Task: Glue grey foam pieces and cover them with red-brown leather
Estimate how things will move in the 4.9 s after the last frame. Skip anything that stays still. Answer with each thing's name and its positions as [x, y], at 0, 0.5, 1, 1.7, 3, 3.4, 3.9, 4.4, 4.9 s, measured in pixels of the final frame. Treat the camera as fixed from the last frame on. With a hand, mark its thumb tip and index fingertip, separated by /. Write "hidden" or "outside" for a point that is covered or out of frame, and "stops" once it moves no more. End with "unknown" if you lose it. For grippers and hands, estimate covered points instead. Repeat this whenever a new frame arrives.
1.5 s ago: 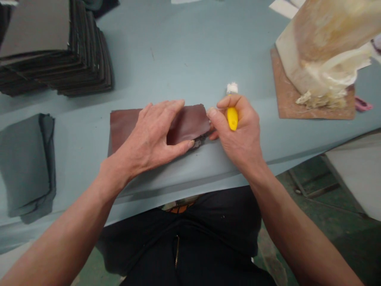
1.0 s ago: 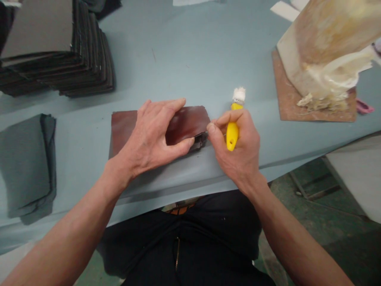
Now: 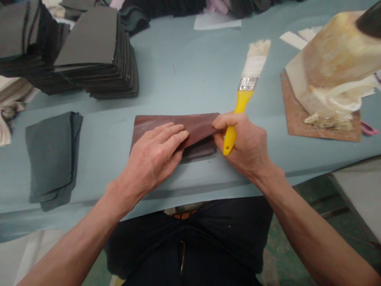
yellow-handled glue brush: [243, 97] [295, 125] [201, 140] [198, 141] [194, 100] hidden hidden hidden hidden
foam piece covered with red-brown leather: [177, 130] [180, 128] [122, 69] [65, 77] [109, 178] [156, 193] [150, 222] [145, 215] [140, 216]
left hand: [178, 149]/[187, 136] [150, 147]/[161, 133] [78, 99]/[98, 111] [6, 88]/[58, 100] outside [90, 209]/[125, 188] outside/[66, 264] [50, 249]/[95, 239] [72, 234]/[100, 215]
right hand: [219, 133]/[214, 127] [212, 152]/[226, 156] [174, 157]/[181, 157] [172, 158]/[181, 157] [133, 168]/[164, 140] unknown

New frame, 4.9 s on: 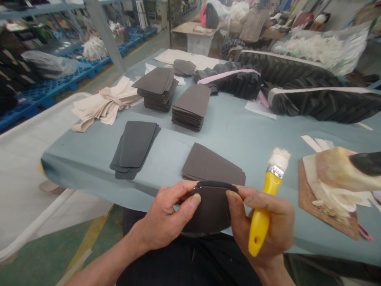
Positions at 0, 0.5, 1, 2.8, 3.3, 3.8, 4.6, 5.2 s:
yellow-handled glue brush: [268, 193] [266, 182] [247, 133] hidden hidden hidden [274, 166] [276, 167]
foam piece covered with red-brown leather: [211, 207] [207, 200] [195, 157] [196, 95] [194, 98] stops
left hand: [198, 196]/[208, 194] [196, 182]/[207, 187] [192, 155]/[193, 158] [202, 78]/[204, 79] [202, 83]/[204, 83] [203, 84]/[204, 78] [195, 119]/[198, 100] [201, 146]/[203, 139]
right hand: [233, 191]/[240, 206] [232, 182]/[237, 196] [212, 148]/[218, 152] unknown

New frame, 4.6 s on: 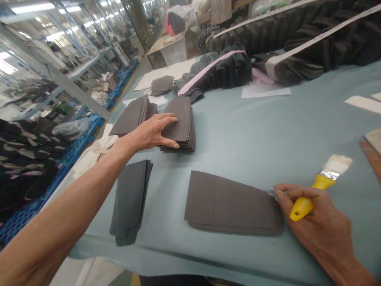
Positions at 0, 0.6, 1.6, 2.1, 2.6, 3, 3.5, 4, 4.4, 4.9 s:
yellow-handled glue brush: [320, 185] [326, 185] [308, 198] [308, 197] [309, 195] [315, 199] [343, 241] [243, 176] [236, 180] [241, 176]
thin stack of grey foam pieces: [231, 203] [231, 203] [224, 194] [225, 195] [229, 197] [232, 201] [224, 205] stops
left hand: [181, 148]/[179, 121] [195, 188]/[197, 172] [201, 173]/[205, 167] [203, 171]/[206, 165] [201, 170]/[209, 169] [200, 170]/[210, 171] [202, 208]/[199, 184] [213, 236]/[214, 209] [212, 235]/[211, 221] [206, 234]/[195, 210]
right hand: [279, 192]/[289, 193] [284, 190]/[294, 191] [282, 198]/[283, 190] [280, 200]/[282, 194] [277, 200]/[278, 191] [281, 201]/[286, 193] outside/[332, 227] [230, 188]/[228, 178] [223, 194]/[221, 184] [227, 193]/[225, 182]

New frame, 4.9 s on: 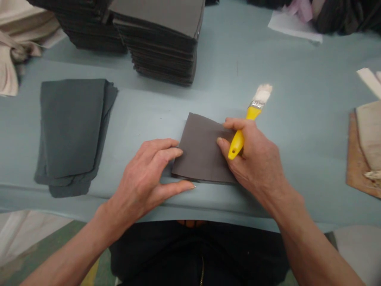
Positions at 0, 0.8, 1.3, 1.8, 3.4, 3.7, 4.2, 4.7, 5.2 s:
yellow-handled glue brush: [250, 119] [245, 122] [254, 119] [269, 74] [212, 58] [215, 59] [214, 67] [222, 66] [236, 72]
left hand: [192, 182]/[180, 156] [196, 182]/[183, 166] [221, 182]/[223, 164] [218, 178]/[221, 167] [217, 181]/[222, 169] [217, 183]/[223, 169] [215, 184]/[222, 168] [215, 179]/[222, 167] [217, 176]/[222, 165]
right hand: [222, 141]/[223, 128] [220, 140]/[221, 130] [227, 140]/[226, 126] [311, 23]/[252, 74] [199, 23]/[201, 64] [201, 26]/[204, 63] [200, 28]/[206, 72] [205, 33]/[215, 73] [222, 37]/[227, 80]

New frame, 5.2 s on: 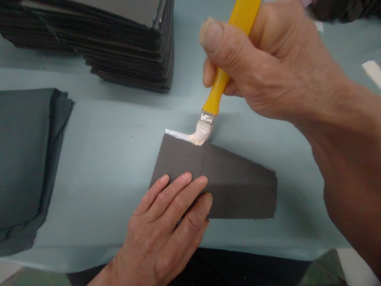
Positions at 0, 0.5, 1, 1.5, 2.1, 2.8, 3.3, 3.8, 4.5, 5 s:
yellow-handled glue brush: [220, 82] [250, 93] [282, 104] [315, 116] [353, 132] [371, 142] outside outside outside outside
left hand: [203, 213]/[210, 198] [201, 211]/[209, 198] [197, 210]/[206, 197] [187, 209]/[210, 195] [189, 213]/[209, 192] [185, 210]/[222, 195] [197, 220]/[210, 199] [185, 211]/[207, 209] [186, 189]/[188, 183] [171, 196]/[191, 199]
right hand: [194, 29]/[208, 92] [225, 41]/[231, 104] [270, 51]/[267, 111] [327, 53]/[297, 118] outside/[345, 133] outside/[321, 138] unknown

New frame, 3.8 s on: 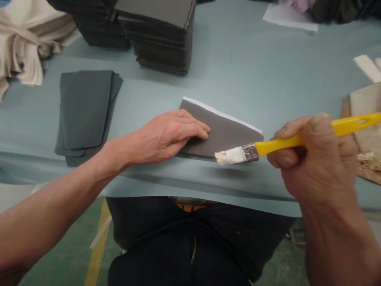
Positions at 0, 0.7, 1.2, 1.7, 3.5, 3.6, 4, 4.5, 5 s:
yellow-handled glue brush: [286, 142] [223, 185] [202, 200] [197, 198] [189, 196] [182, 192] [190, 195] [184, 192] [163, 195]
left hand: [193, 136]/[208, 144] [195, 130]/[196, 130] [186, 127]/[198, 139] [184, 126]/[195, 140] [184, 125]/[195, 136] [184, 125]/[195, 137] [184, 124]/[196, 137] [184, 125]/[195, 137] [184, 124]/[198, 136]
right hand: [322, 112]/[275, 139] [225, 207]/[222, 195] [192, 210]/[182, 204] [190, 209]/[180, 206] [184, 204]/[171, 202] [180, 197]/[169, 198] [184, 205]/[175, 203] [180, 198]/[168, 195] [159, 199]/[152, 202]

